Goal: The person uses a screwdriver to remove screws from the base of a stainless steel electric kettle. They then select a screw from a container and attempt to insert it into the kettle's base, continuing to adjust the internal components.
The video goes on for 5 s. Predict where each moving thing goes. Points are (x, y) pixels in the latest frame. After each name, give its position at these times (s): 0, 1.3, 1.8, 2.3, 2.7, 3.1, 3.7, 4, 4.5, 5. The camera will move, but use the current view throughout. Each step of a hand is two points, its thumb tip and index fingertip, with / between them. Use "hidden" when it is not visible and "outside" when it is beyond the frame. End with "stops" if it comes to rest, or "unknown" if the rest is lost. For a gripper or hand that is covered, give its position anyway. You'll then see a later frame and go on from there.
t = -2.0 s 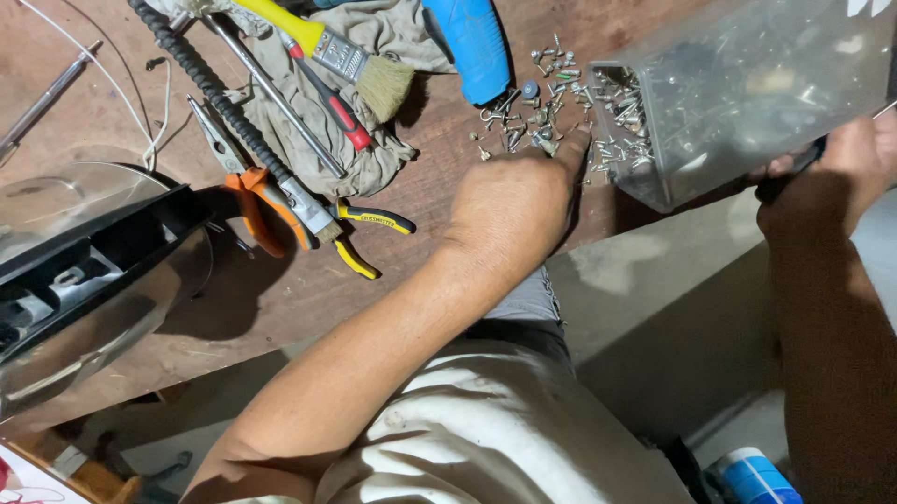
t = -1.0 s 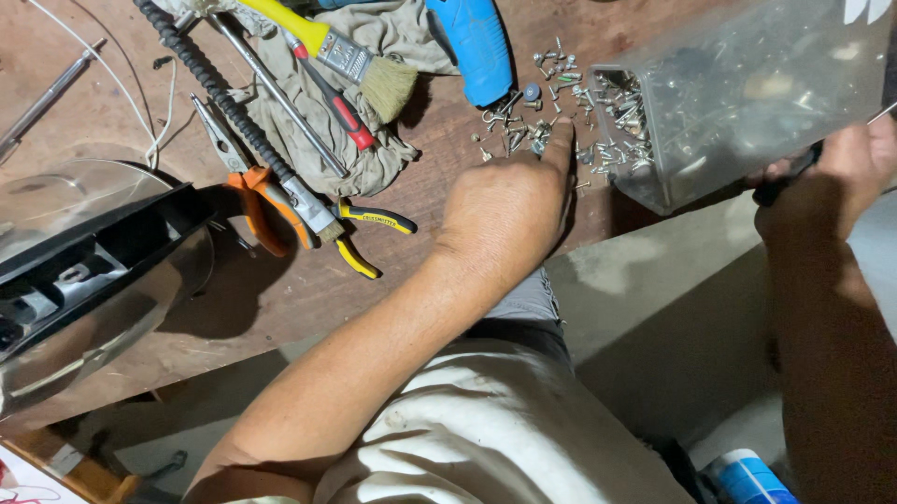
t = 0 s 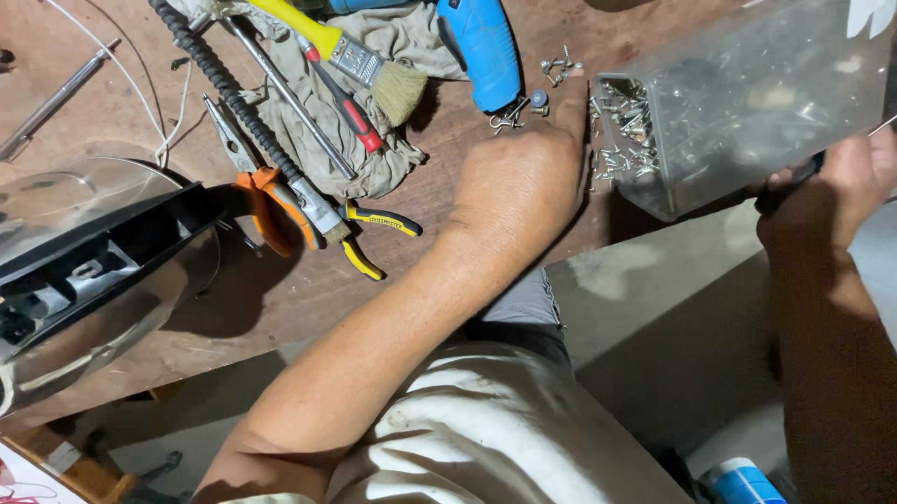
black and orange screwdriver: (817, 162) (818, 162) (820, 162) (832, 134) (833, 148) (877, 182) outside outside outside outside
clear plastic screw container: (750, 108) (746, 106) (754, 107) (748, 77) (750, 91) (657, 126) stops
small metal screw: hidden hidden hidden (625, 48) (557, 325) (543, 465) outside outside outside outside
left hand: (555, 152)/(571, 73) (544, 38)/(562, 14) (562, 64)/(570, 66) (599, 136)/(608, 85) (547, 336)/(567, 327) (527, 479)/(543, 443) outside outside outside outside
right hand: (834, 137)/(827, 116) (824, 147)/(820, 138) (829, 119)/(819, 126) (828, 124)/(827, 125) (832, 105)/(819, 133) (891, 167)/(889, 157) outside outside outside outside

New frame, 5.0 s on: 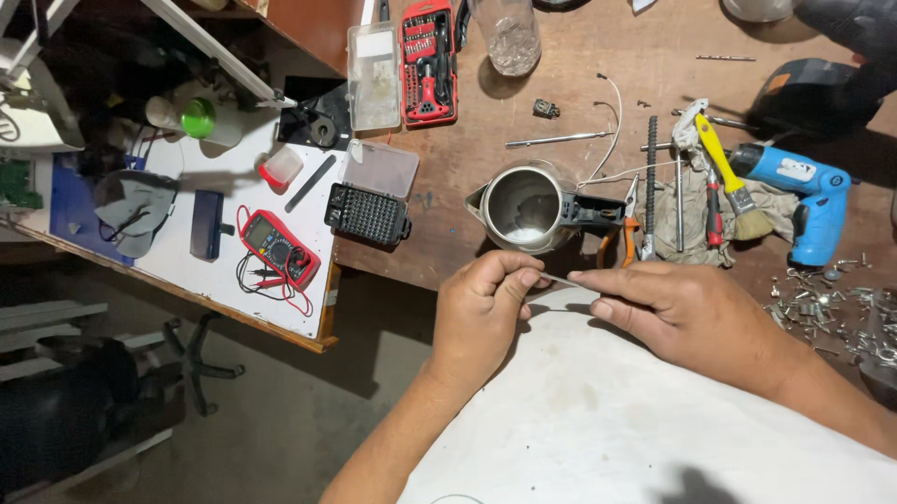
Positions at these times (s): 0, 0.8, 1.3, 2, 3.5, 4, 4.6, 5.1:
stainless steel electric kettle: (537, 207) (537, 207) (537, 207) (533, 203) (499, 259) (498, 261) (503, 262) (510, 258)
black and orange screwdriver: (605, 294) (650, 285) (632, 259) (651, 228) (550, 236) (543, 234) (552, 236) (557, 232)
small metal screw: (541, 273) (583, 267) (566, 248) hidden hidden hidden hidden hidden
left hand: (530, 272)/(539, 271) (576, 269)/(586, 265) (586, 256)/(581, 229) (575, 223)/(545, 232) (480, 256)/(485, 255) (481, 259)/(486, 256) (491, 262)/(493, 259) (504, 258)/(505, 258)
right hand: (597, 316)/(571, 278) (638, 302)/(610, 272) (619, 271)/(601, 243) (656, 242)/(633, 215) (563, 247)/(566, 244) (557, 245)/(559, 245) (568, 246)/(569, 244) (591, 242)/(576, 238)

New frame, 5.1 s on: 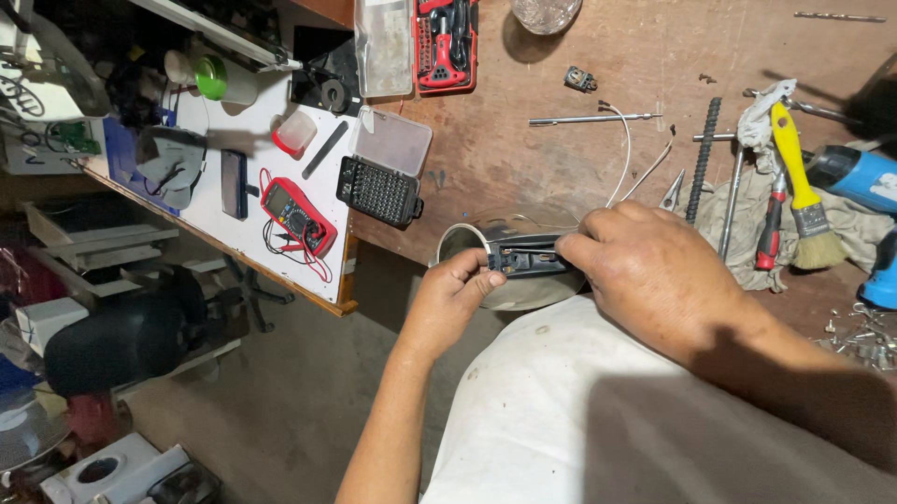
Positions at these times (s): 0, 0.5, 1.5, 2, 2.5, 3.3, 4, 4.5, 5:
black and orange screwdriver: (561, 253) (587, 261) (585, 259) (583, 257) (582, 262) (599, 269) (615, 290) (615, 292) (624, 295)
left hand: (500, 274)/(504, 270) (514, 277)/(513, 275) (516, 276)/(511, 279) (517, 276)/(512, 281) (516, 278)/(513, 280) (529, 293)/(526, 280) (544, 309)/(516, 311) stops
right hand: (598, 269)/(581, 263) (588, 274)/(581, 263) (588, 269)/(584, 260) (591, 267)/(588, 263) (588, 274)/(581, 265) (595, 283)/(624, 268) (612, 310)/(640, 290) (612, 305)/(640, 294) (611, 315)/(636, 299)

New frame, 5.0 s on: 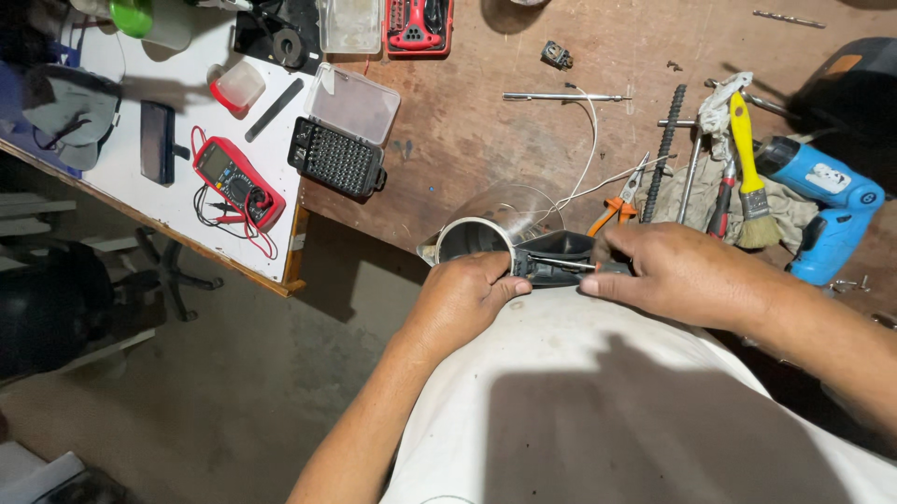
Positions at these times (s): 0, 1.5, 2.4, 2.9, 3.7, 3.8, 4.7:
right hand: (591, 286)/(613, 272) (593, 283)/(617, 269) (593, 287)/(613, 261) (593, 288)/(624, 278) (585, 283)/(617, 274) (581, 275)/(616, 292) (589, 286)/(609, 270)

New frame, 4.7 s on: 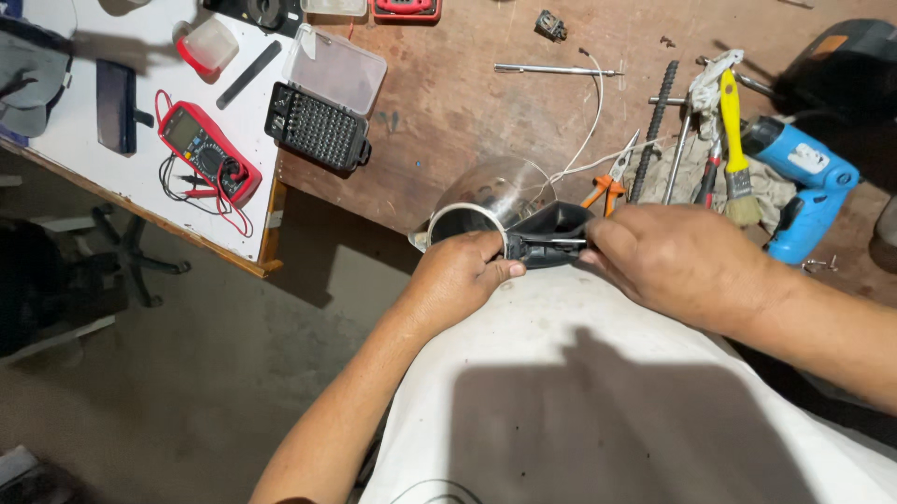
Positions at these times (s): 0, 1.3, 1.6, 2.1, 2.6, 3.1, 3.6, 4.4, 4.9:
black and orange screwdriver: (591, 244) (590, 259) (588, 250) (591, 257) (588, 260) (592, 260) (592, 260) (604, 259) (593, 269)
left hand: (520, 270)/(485, 272) (521, 274)/(510, 268) (520, 273)/(484, 276) (519, 272)/(482, 275) (522, 272)/(487, 275) (526, 274)/(492, 273) (526, 272)/(491, 272) (524, 272)/(486, 271) (519, 272)/(483, 272)
right hand: (584, 265)/(603, 249) (576, 258)/(598, 274) (582, 269)/(609, 256) (582, 276)/(597, 262) (572, 263)/(597, 269) (578, 269)/(604, 265) (577, 260)/(609, 270) (597, 277)/(619, 263) (591, 283)/(616, 272)

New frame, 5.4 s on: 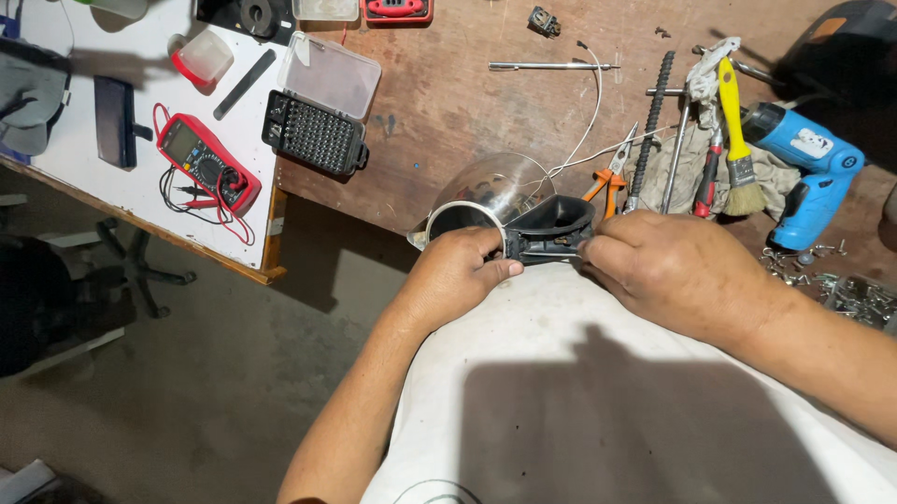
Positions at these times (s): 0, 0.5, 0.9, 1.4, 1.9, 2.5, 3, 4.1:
stainless steel electric kettle: (498, 209) (497, 209) (497, 207) (499, 208) (500, 208) (467, 223) (436, 199) (372, 68)
black and orange screwdriver: (587, 256) (592, 256) (596, 240) (595, 244) (595, 246) (653, 227) (666, 186) (656, 178)
left hand: (519, 267)/(480, 268) (520, 269)/(483, 269) (525, 260)/(491, 263) (526, 263)/(491, 264) (527, 265)/(489, 265) (461, 224)/(438, 251) (416, 208)/(390, 234) (315, 78)/(322, 98)
right hand: (589, 261)/(608, 262) (590, 275)/(606, 255) (594, 260)/(609, 238) (591, 257)/(616, 243) (583, 249)/(608, 258) (642, 230)/(648, 244) (651, 209)/(666, 160) (498, 205)/(512, 196)

